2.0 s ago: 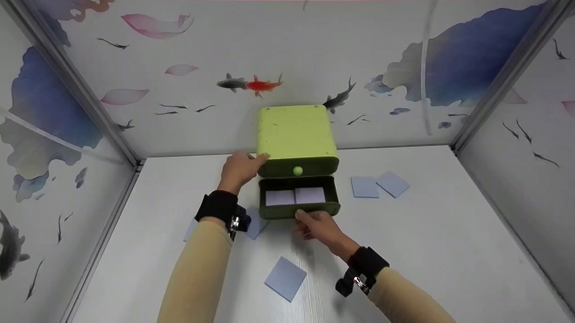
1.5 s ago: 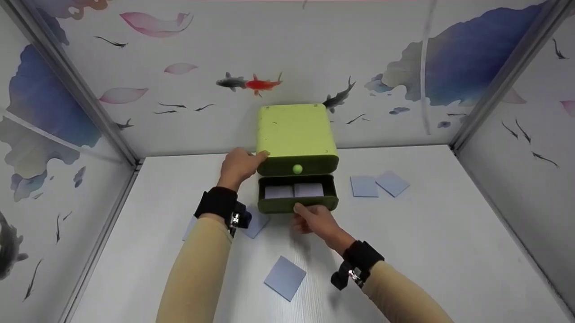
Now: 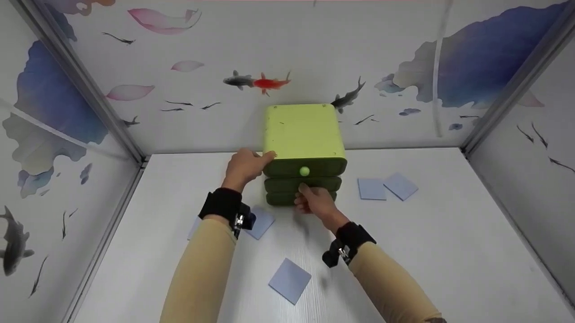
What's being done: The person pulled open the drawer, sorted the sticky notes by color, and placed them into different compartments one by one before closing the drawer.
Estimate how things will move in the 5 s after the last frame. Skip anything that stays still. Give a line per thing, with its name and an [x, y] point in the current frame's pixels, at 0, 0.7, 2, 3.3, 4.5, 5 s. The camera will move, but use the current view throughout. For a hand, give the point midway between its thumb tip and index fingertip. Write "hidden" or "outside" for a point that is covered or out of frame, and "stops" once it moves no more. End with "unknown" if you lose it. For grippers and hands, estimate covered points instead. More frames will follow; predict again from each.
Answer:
left hand: [274, 164] [272, 162] [263, 168] [272, 179] stops
right hand: [303, 193] [304, 191] [313, 205] [304, 207] stops

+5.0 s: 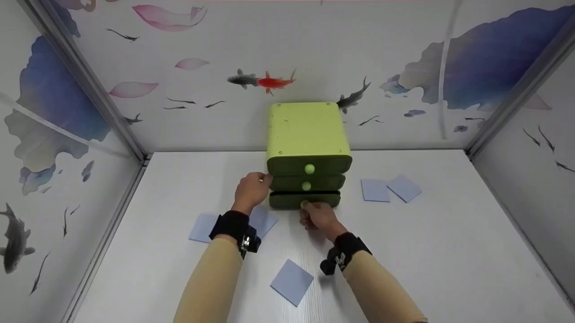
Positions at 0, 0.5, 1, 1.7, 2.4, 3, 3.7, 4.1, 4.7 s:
green drawer with round knob: [305, 200] [305, 203] [305, 206] [306, 212] [308, 220] stops
right hand: [308, 211] [308, 217] [307, 222] [308, 236] [311, 251] [311, 252] [330, 263] [362, 242] [382, 203]

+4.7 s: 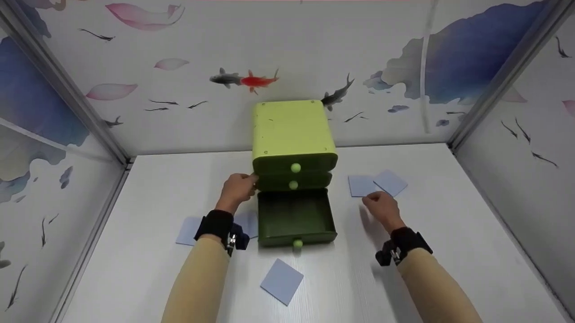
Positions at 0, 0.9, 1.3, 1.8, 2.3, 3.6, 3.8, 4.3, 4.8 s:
blue sticky note pad: [362, 185] [362, 184] [361, 184] [358, 186] [355, 192] [358, 204] [358, 205] [355, 201] [339, 201]
right hand: [368, 198] [370, 191] [367, 190] [363, 195] [361, 197] [372, 201] [372, 198] [366, 191] [347, 189]

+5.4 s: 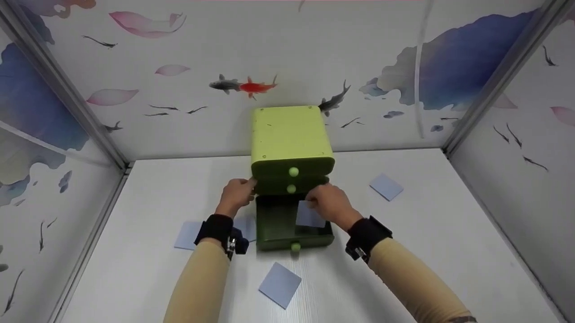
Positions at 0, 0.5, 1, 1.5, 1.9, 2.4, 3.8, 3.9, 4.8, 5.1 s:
blue sticky note pad: [311, 214] [309, 223] [308, 226] stops
right hand: [312, 204] [309, 213] [312, 219] [313, 220] [314, 220] [316, 220] [369, 204] [374, 202] [382, 203] [381, 204]

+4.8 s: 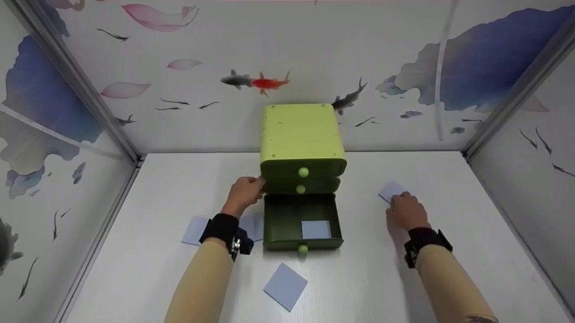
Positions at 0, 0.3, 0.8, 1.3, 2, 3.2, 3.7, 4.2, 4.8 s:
blue sticky note pad: [394, 193] [392, 197] [386, 202] [383, 207] [381, 211] [371, 212] [363, 207] [345, 206] [319, 213]
right hand: [395, 207] [394, 208] [389, 208] [386, 210] [385, 207] [378, 195] [369, 191] [349, 189] [319, 198]

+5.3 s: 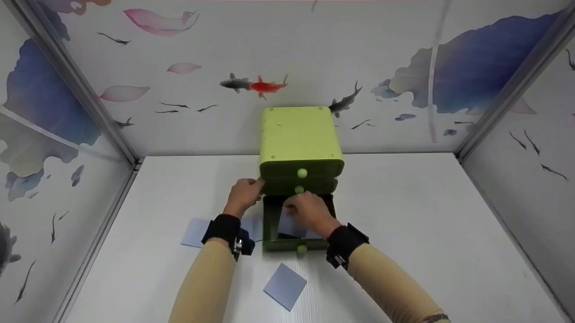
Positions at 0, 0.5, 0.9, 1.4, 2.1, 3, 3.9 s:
blue sticky note pad: [293, 223] [284, 228] stops
right hand: [290, 210] [281, 219] [281, 221] [281, 225] [282, 221] [281, 234] [282, 280]

